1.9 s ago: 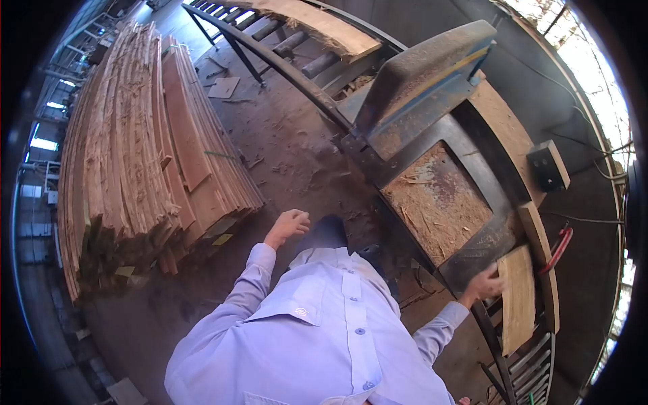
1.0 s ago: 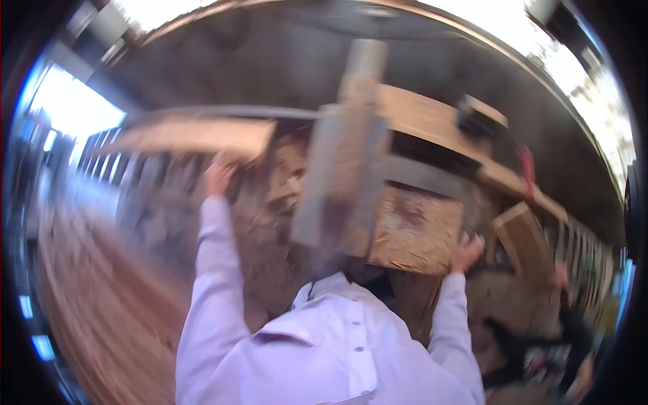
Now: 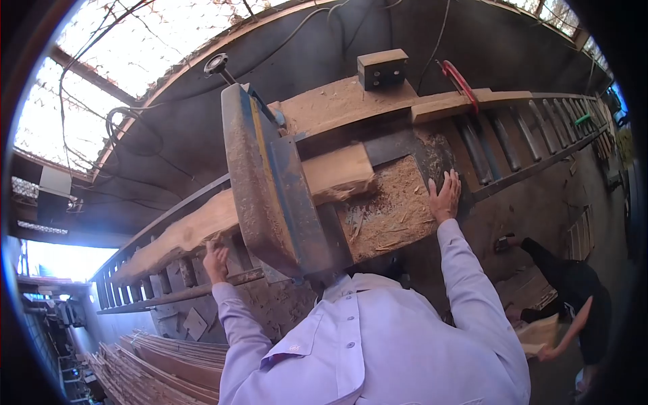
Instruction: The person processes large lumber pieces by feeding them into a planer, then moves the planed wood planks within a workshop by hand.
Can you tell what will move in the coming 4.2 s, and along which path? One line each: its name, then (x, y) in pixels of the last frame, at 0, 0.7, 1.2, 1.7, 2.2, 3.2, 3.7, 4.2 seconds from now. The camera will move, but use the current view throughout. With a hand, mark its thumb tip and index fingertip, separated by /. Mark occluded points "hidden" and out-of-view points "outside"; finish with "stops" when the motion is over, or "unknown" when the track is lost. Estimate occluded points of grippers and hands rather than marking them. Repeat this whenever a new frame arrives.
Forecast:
long bark-edged plank with tapered end: (215, 218) (225, 214) (226, 208) (231, 209) (222, 216) (239, 204) (242, 225) (219, 233)
left hand: (207, 242)/(216, 242) (234, 221)/(245, 222) (214, 230)/(225, 230) (215, 228)/(223, 233) (218, 229)/(224, 235) (216, 227)/(224, 231) (238, 237)/(247, 241) (242, 240)/(251, 245)
right hand: (431, 182)/(448, 172) (416, 156)/(436, 145) (415, 155)/(429, 145) (416, 155)/(432, 146) (416, 155)/(432, 147) (415, 159)/(429, 153) (399, 190)/(394, 193) (436, 184)/(435, 186)

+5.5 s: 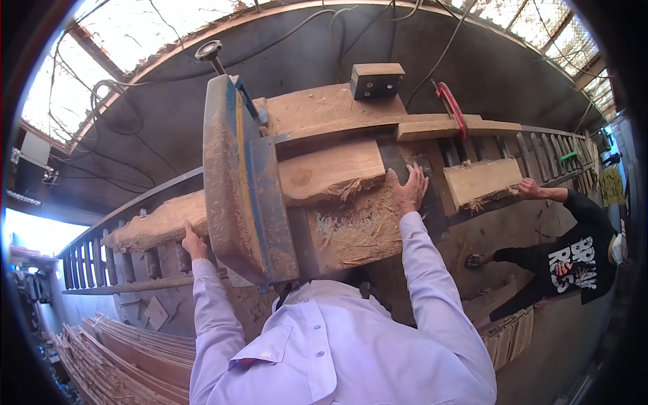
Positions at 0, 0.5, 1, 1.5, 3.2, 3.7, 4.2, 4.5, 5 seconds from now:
long bark-edged plank with tapered end: (197, 213) (208, 208) (209, 207) (202, 212) hidden hidden (175, 222) (177, 222) (182, 221)
left hand: (187, 220)/(194, 227) (203, 217)/(215, 225) (182, 225)/(189, 229) (180, 227)/(188, 230) unknown

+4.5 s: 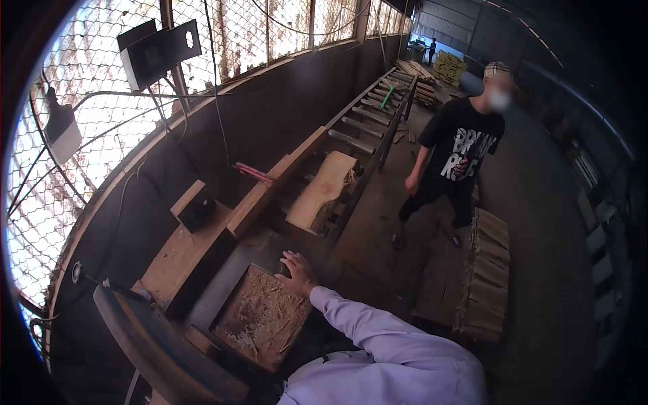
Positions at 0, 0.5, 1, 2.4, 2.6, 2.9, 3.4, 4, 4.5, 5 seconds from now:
long bark-edged plank with tapered end: outside outside outside outside (160, 404) (159, 400) (164, 389) (194, 325) (160, 372) (193, 326)
left hand: (184, 376)/(195, 372) (189, 365)/(199, 362) (193, 368)/(201, 365) (195, 398)/(192, 395) outside/(174, 404) outside/(179, 404) outside (177, 384)/(183, 384) (156, 394)/(166, 392) (172, 395)/(166, 397)
right hand: (278, 275)/(283, 258) (302, 208)/(304, 202) (400, 221)/(377, 204) (280, 306)/(250, 312) (254, 254)/(259, 247) (260, 275)/(266, 254) (254, 273)/(255, 254) (244, 272)/(252, 250) (242, 269)/(251, 249) (242, 270)/(250, 255)

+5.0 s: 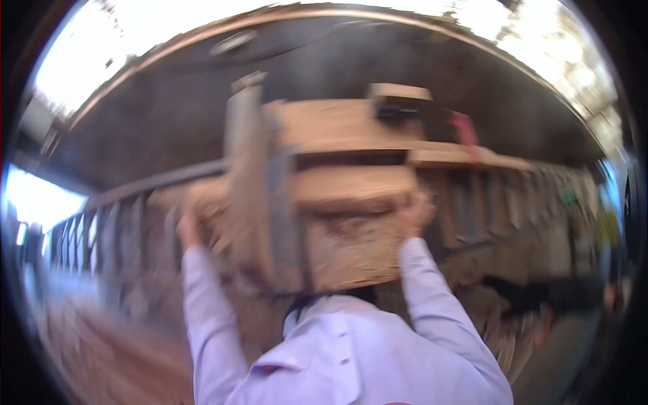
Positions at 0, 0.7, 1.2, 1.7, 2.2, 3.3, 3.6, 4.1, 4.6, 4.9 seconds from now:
long bark-edged plank with tapered end: (299, 189) (316, 188) (220, 197) (194, 217) (167, 278) (193, 239) (215, 229) (217, 227) (219, 233) (222, 233)
short thick rounded wood slab: hidden hidden hidden (343, 194) (334, 214) (474, 243) stops
left hand: (201, 214)/(193, 210) (195, 208)/(202, 205) (186, 210)/(192, 207) (165, 238)/(167, 233) (154, 306)/(153, 300) (186, 254)/(191, 247) (229, 239)/(237, 246) (204, 230)/(210, 232) (206, 235)/(211, 241) (208, 237)/(212, 242)
right hand: (397, 199)/(413, 195) (400, 198)/(421, 193) (397, 198)/(414, 191) (401, 203)/(415, 193) (381, 228)/(371, 222) (427, 222)/(425, 216) (329, 226)/(332, 222) (320, 229)/(321, 225) (321, 233)/(321, 227) (323, 235)/(323, 227)

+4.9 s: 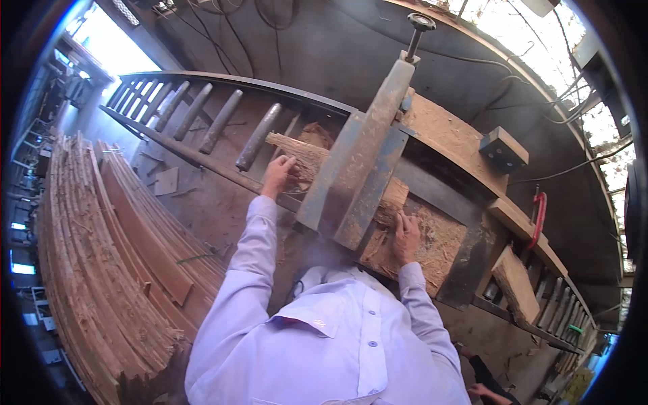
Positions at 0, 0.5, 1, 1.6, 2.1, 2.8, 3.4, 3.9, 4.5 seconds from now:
long bark-edged plank with tapered end: (312, 162) (312, 160) (308, 160) (303, 162) (280, 155) (221, 276) hidden hidden hidden
small wood block: hidden hidden hidden hidden (395, 201) (398, 204) (430, 234) (258, 242) (258, 238)
left hand: (295, 158)/(295, 164) (290, 151)/(292, 157) (288, 142)/(293, 148) (283, 147)/(288, 150) (245, 146)/(249, 148) (205, 279)/(206, 279) (272, 226)/(278, 228) (236, 272)/(252, 242) (246, 236)/(251, 237)
right hand: (399, 217)/(401, 211) (399, 216)/(400, 211) (401, 213)/(401, 211) (391, 211)/(397, 201) (397, 200)/(396, 200) (400, 205)/(398, 205) (445, 257)/(441, 244) (292, 263)/(300, 228) (327, 279)/(333, 273)

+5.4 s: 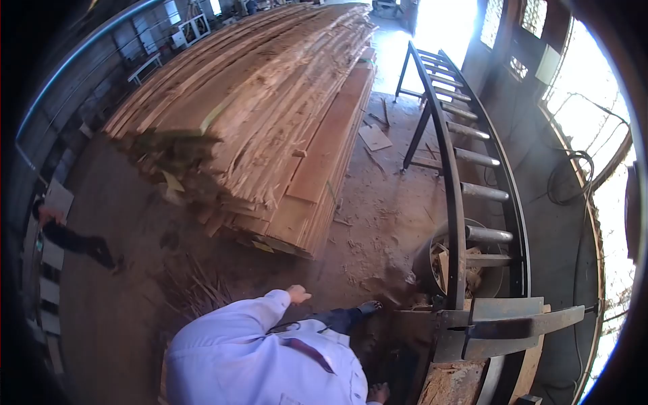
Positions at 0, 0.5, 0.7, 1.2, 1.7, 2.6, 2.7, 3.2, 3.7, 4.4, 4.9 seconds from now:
long plank with green end: (208, 49) (208, 49) (208, 49) (208, 49) (208, 49) (208, 49) (208, 49) (146, 80) (130, 85) stops
left hand: (311, 297)/(301, 301) (244, 310)/(246, 317) (235, 304)/(241, 311) (215, 309)/(215, 313) (210, 290)/(211, 293) (94, 143)/(94, 147) (96, 129)/(95, 133) (109, 118)/(106, 125) (116, 114)/(112, 120) (122, 111)/(127, 109) (122, 111)/(128, 105)
right hand: (387, 382)/(385, 382) (356, 349)/(354, 350) (325, 348)/(331, 350) (304, 296)/(306, 296) (278, 306)/(287, 303) (284, 258)/(284, 262) (276, 260)/(277, 265) (259, 273)/(257, 278) (237, 106)/(255, 93) (133, 108)/(130, 100) (135, 108)/(133, 99)

